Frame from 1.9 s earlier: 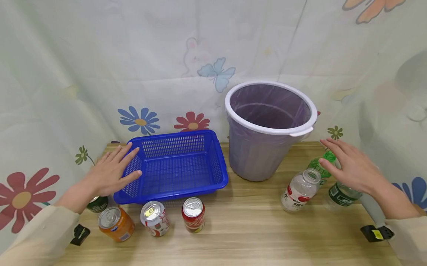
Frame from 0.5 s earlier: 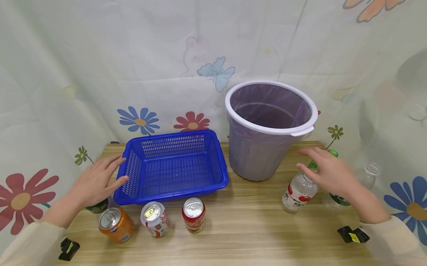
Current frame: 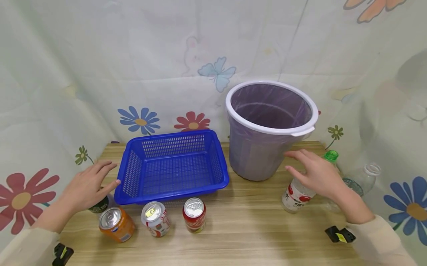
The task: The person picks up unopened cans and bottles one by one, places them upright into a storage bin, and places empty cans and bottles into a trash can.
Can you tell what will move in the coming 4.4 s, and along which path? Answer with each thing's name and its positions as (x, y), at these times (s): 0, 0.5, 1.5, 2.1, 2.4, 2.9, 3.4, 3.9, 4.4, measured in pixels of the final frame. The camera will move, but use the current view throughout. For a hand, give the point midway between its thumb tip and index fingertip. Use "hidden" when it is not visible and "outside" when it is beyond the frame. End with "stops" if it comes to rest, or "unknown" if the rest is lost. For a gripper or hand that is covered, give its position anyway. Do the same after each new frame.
left hand: (125, 172) (119, 175) (113, 182) (113, 185) (113, 187) (114, 189) (114, 193) stops
right hand: (287, 160) (274, 162) (258, 164) (244, 168) (240, 167) (235, 164) (229, 162) (226, 161) (224, 159)

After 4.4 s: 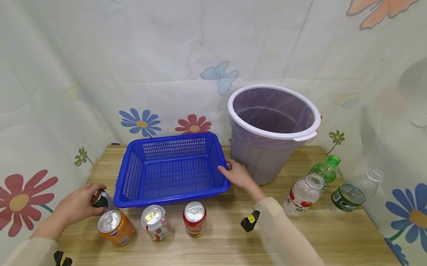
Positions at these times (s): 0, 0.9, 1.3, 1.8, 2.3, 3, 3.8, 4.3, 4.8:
green and white can: (101, 201) (101, 200) (101, 200) (102, 202) (102, 202) (99, 202) (92, 196) (97, 190) (102, 183)
left hand: (114, 197) (113, 199) (113, 200) (113, 200) (113, 202) (108, 199) (103, 192) (108, 187) (112, 180)

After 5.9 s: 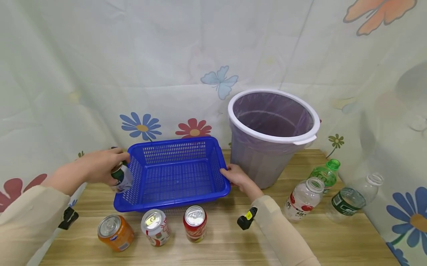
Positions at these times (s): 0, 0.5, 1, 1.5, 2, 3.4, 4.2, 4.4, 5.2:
green and white can: (121, 177) (129, 175) (137, 172) (141, 171) (143, 171) (147, 168) stops
left hand: (129, 173) (137, 171) (145, 168) (150, 167) (152, 166) (156, 163) (158, 164) (158, 164) (157, 160)

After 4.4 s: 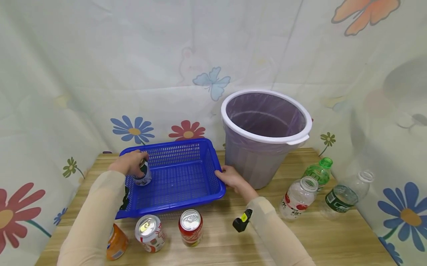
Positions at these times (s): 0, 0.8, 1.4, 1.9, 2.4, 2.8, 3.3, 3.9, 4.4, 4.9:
left hand: (151, 167) (150, 163) (151, 162) (151, 161) (150, 161) (151, 160) (152, 155) (153, 156) (150, 164) (145, 170)

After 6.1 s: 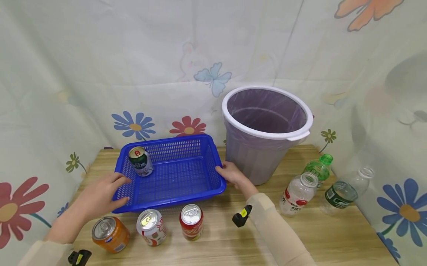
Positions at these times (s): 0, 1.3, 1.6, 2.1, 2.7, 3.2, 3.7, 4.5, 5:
left hand: (136, 189) (128, 219) (127, 224) (128, 227) (129, 229) (129, 230) (129, 232) (127, 233) (124, 230)

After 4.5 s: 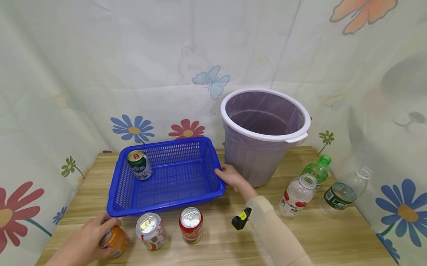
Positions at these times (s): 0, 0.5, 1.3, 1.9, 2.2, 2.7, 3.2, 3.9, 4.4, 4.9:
orange soda can: (114, 242) (111, 239) (107, 235) (101, 230) (98, 224) (100, 213) (109, 200) (119, 191) (126, 186) (132, 183)
left hand: (126, 236) (123, 234) (121, 231) (114, 226) (111, 220) (113, 207) (120, 196) (129, 189) (136, 183) (142, 181)

